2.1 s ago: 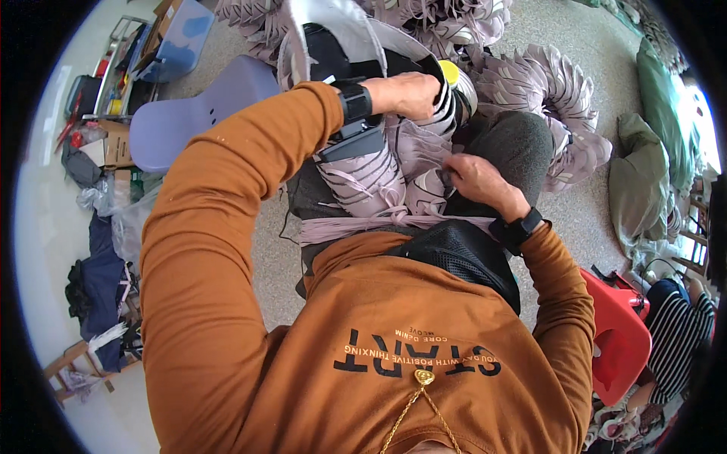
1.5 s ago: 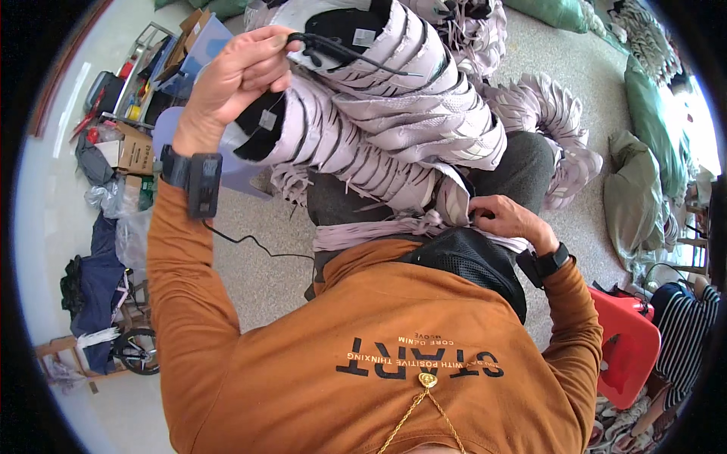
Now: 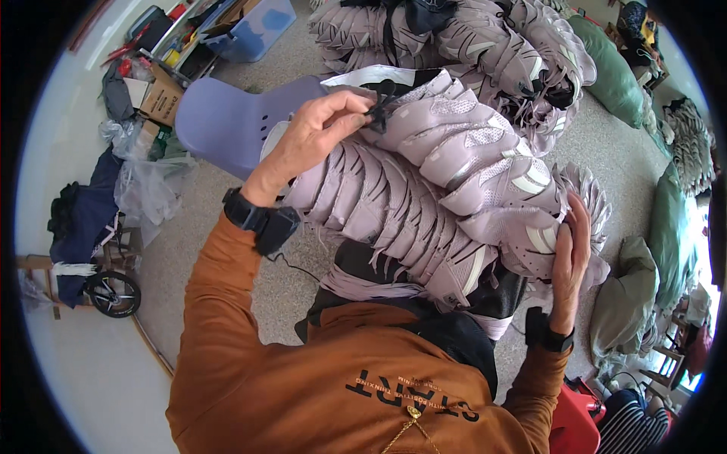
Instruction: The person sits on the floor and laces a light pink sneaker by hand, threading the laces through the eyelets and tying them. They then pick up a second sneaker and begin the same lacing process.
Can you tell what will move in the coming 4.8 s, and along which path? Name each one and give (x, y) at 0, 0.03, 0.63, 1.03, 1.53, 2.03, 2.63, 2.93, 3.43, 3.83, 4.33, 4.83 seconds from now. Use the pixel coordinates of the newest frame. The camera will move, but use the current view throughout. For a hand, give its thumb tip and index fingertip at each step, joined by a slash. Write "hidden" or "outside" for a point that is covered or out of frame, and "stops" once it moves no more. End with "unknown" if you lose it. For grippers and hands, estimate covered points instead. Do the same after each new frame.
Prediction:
stack of nested pink sneaker uppers: (477, 170) (476, 170) (474, 174) (453, 183) (406, 225) (394, 236) (514, 279) (461, 267) (356, 211) (352, 214) (356, 193) (455, 164)
left hand: (365, 119)/(365, 120) (367, 117)/(368, 118) (342, 114)/(340, 128) (415, 85)/(407, 98) (396, 107)/(394, 115) (308, 138)/(325, 86) (576, 160)/(588, 147) (429, 118)/(453, 132) (301, 166)/(327, 164) (299, 187)/(325, 185) (309, 150)/(338, 148) (356, 66)/(379, 75)
right hand: (568, 228)/(573, 200) (567, 221)/(570, 192) (574, 192)/(557, 179) (561, 202)/(530, 168) (517, 280)/(496, 232) (452, 313)/(441, 275) (534, 322)/(530, 294) (514, 304)/(501, 279) (380, 286)/(370, 266) (402, 255)/(404, 223) (373, 189)/(397, 114) (513, 223)/(627, 170)

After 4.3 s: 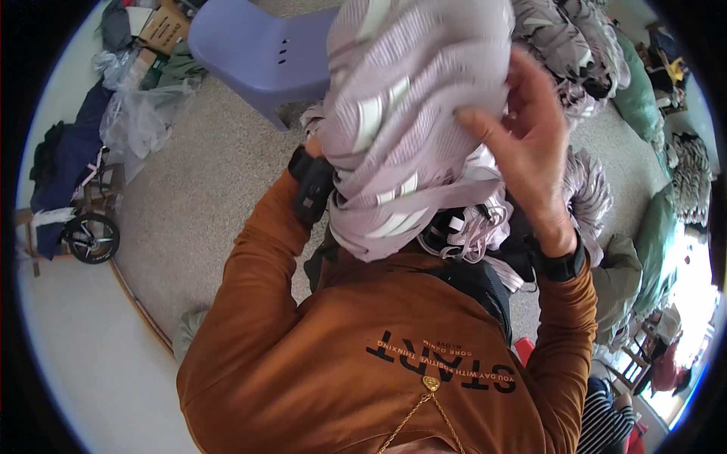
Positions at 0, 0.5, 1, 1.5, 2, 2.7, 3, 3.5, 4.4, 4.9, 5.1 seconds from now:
stack of nested pink sneaker uppers: (409, 119) (531, 112) (505, 173) (515, 150) (514, 149) (532, 109) (547, 110) (516, 109) (538, 165) (537, 139) (526, 163)
single pink sneaker upper: hidden hidden hidden hidden hidden (541, 165) (526, 154) (521, 127) (521, 213) (522, 202) (518, 185)
left hand: (349, 71)/(377, 76) outside/(443, 15) (492, 130)/(502, 147) (458, 207)/(466, 206) (471, 227)/(482, 208) (540, 173)/(547, 174) (530, 132)/(531, 126) (493, 206)/(493, 196) (506, 148)/(492, 140) (484, 135)/(482, 142) (486, 157)/(479, 147)
right hand: (463, 111)/(502, 48) (615, 170)/(681, 162) (549, 178)/(565, 170) (567, 135)/(570, 131) (568, 132)/(568, 128) (601, 130)/(587, 119) (559, 155)/(552, 144) (564, 114)/(562, 114) (569, 201)/(559, 187) (551, 178)/(548, 162) (560, 163)/(562, 157)

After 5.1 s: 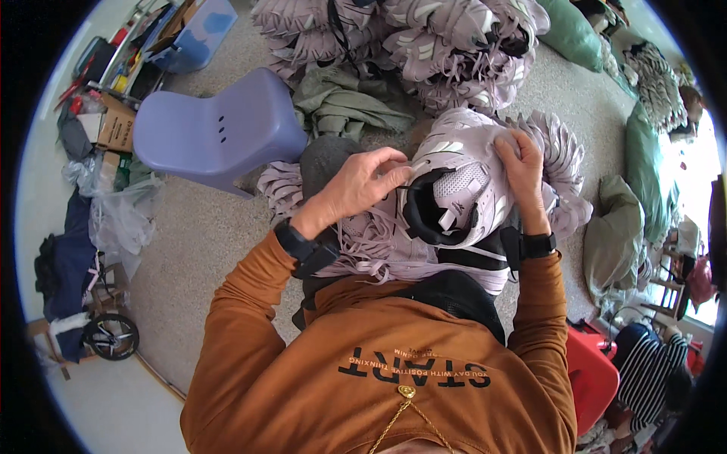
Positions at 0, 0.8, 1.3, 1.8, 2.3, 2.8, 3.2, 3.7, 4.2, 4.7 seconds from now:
stack of nested pink sneaker uppers: (460, 159) (460, 155) (466, 145) stops
single pink sneaker upper: (452, 187) (449, 176) (455, 174) (455, 174) (455, 174) (455, 174) (455, 174) (452, 171) (449, 166) (448, 165)
pink shoelace: hidden hidden hidden (478, 264) (515, 223) (506, 242) (534, 218) (488, 250) (496, 236) (480, 196)
left hand: (408, 174)/(405, 164) (413, 176)/(418, 139) (414, 191)/(415, 144) (459, 279)/(477, 246) (441, 215)/(452, 179) (408, 236)/(395, 254) (420, 242)/(408, 225) (463, 204)/(459, 177) (467, 204)/(468, 183) (475, 204)/(474, 187)
right hand: (499, 143)/(500, 135) (482, 148)/(478, 126) (467, 242)/(473, 231) (508, 276)/(499, 290) (606, 281)/(592, 299) (617, 252)/(608, 276) (554, 222)/(546, 224) (485, 188)/(475, 190) (484, 184)/(485, 195) (485, 178)/(491, 180)

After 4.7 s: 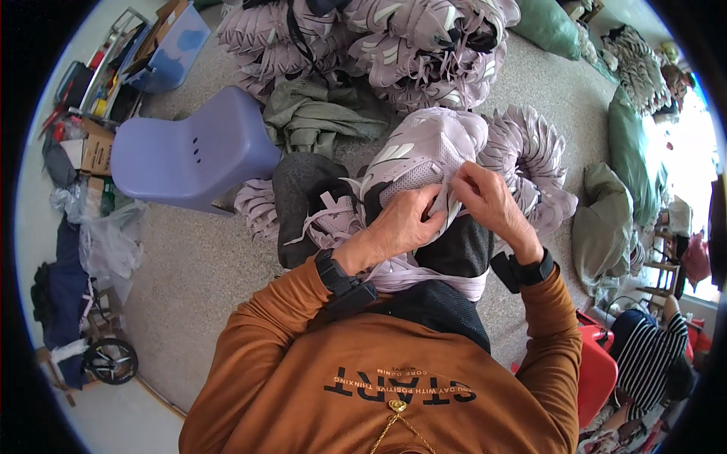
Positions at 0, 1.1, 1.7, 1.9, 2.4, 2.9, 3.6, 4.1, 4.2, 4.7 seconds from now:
single pink sneaker upper: (415, 176) (408, 176) (417, 184) (417, 184) (417, 184) (417, 184) (417, 184) (440, 170) (443, 163) (433, 182)
pink shoelace: (452, 204) (449, 193) (365, 126) (464, 196) (456, 247) (466, 216) (469, 219) (459, 197) (450, 196) (428, 182)
left hand: (447, 214)/(446, 195) (444, 193)/(442, 190) (372, 166)/(404, 169) (440, 244)/(455, 252) (520, 187)/(518, 198) (438, 249)/(438, 255) (438, 221)/(435, 219) (436, 196)/(436, 190) (438, 193)/(440, 186) (420, 153)/(416, 142)
right hand: (457, 186)/(463, 187) (457, 202)/(467, 205) (461, 221)/(450, 217) (517, 247)/(496, 231) (431, 274)/(413, 278) (501, 231)/(496, 215) (508, 242)/(502, 223) (459, 207)/(458, 196) (452, 200)/(451, 189) (453, 185)/(445, 191)

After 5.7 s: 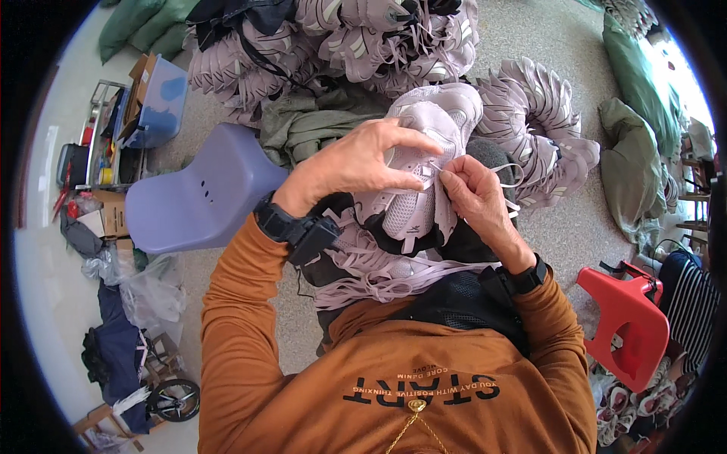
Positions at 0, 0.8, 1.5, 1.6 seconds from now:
single pink sneaker upper: (415, 187) (431, 194) stops

